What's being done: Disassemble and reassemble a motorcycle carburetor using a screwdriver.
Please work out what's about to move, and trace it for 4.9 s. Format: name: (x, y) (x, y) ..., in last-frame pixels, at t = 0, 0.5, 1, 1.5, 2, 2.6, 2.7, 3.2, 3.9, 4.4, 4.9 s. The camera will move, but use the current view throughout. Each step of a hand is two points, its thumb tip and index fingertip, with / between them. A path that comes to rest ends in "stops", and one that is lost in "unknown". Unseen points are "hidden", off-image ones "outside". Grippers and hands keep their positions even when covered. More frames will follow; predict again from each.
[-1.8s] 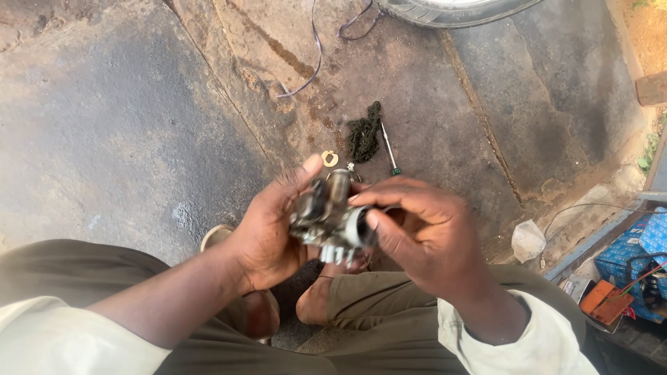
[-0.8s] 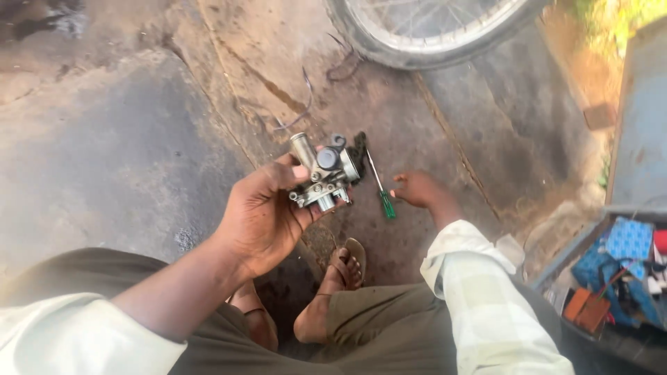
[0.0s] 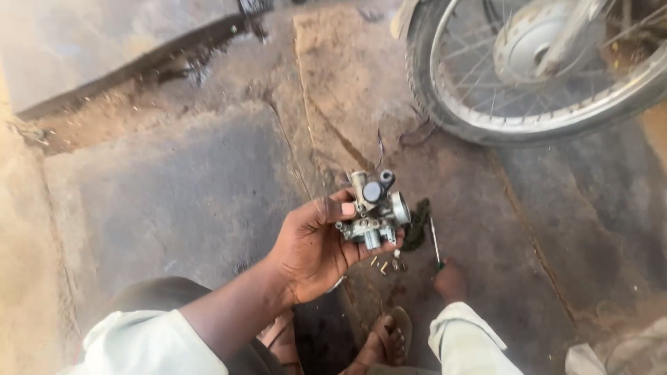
metal carburetor body: (373, 214) (365, 210) (364, 201) (349, 196) (342, 190) (332, 184) (332, 186) (307, 178) (331, 190) (345, 196) (347, 192)
green-handled screwdriver: (436, 250) (439, 201) (438, 280) (453, 353) (437, 358) (420, 357) (419, 358) (455, 342) (437, 344) (419, 326) (438, 314)
left hand: (347, 210)/(382, 193) (364, 220)/(361, 187) (403, 252)/(348, 162) (380, 230)/(328, 160) (370, 221)/(325, 167) (364, 207)/(310, 158) (362, 208)/(311, 159) (345, 188)/(285, 155) (334, 201)/(303, 168) (349, 212)/(328, 176) (350, 221)/(325, 179)
right hand: (431, 279)/(443, 266) (448, 202)/(452, 198) (558, 265)/(563, 261) outside outside outside/(527, 374) outside/(523, 368) (473, 340)/(483, 319) (446, 327)/(464, 317) (433, 315)/(450, 303) (438, 314)/(446, 295)

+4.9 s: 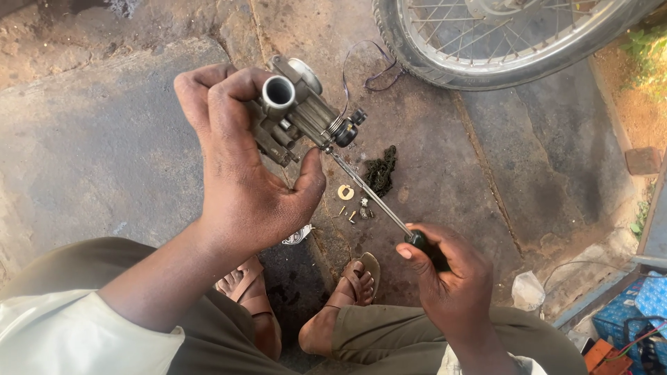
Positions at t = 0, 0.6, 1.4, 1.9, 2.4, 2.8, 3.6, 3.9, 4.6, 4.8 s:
metal carburetor body: (295, 112) (299, 117) (305, 108) (300, 126) (263, 121) (257, 110) (258, 124) (258, 122) (266, 125) (267, 127)
green-handled screwdriver: (388, 211) (398, 216) (404, 212) (402, 216) (375, 227) (375, 222) (375, 227) stops
left hand: (303, 150)/(264, 92) (309, 154)/(272, 94) (319, 138)/(263, 49) (254, 86)/(301, 91) (208, 62)/(250, 71) (212, 67)/(229, 60) (199, 83)/(237, 67) (202, 82)/(236, 63) (216, 89)/(241, 75) (218, 90)/(257, 73)
right hand: (403, 247)/(412, 228) (409, 243)/(431, 233) (415, 246)/(441, 236) (414, 252)/(432, 229) (391, 260)/(399, 232) (392, 257)/(398, 232) (393, 259)/(401, 234) (394, 260)/(401, 236) (398, 256)/(400, 233) (396, 259)/(396, 233)

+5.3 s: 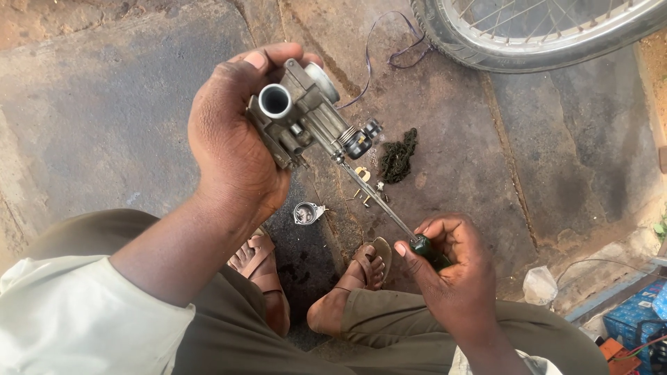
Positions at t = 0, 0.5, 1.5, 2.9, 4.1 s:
metal carburetor body: (300, 115) (297, 115) (303, 119) (358, 163) (361, 167)
green-handled screwdriver: (394, 217) (394, 215) (397, 221) (400, 281) (401, 284)
left hand: (245, 65)/(289, 50) (245, 65)/(287, 49) (256, 71)/(293, 56) (337, 122)/(357, 124) (341, 123)/(362, 126)
right hand: (401, 247)/(424, 236) (404, 246)/(419, 234) (391, 260)/(414, 229) (382, 250)/(383, 251) (383, 252)/(389, 248)

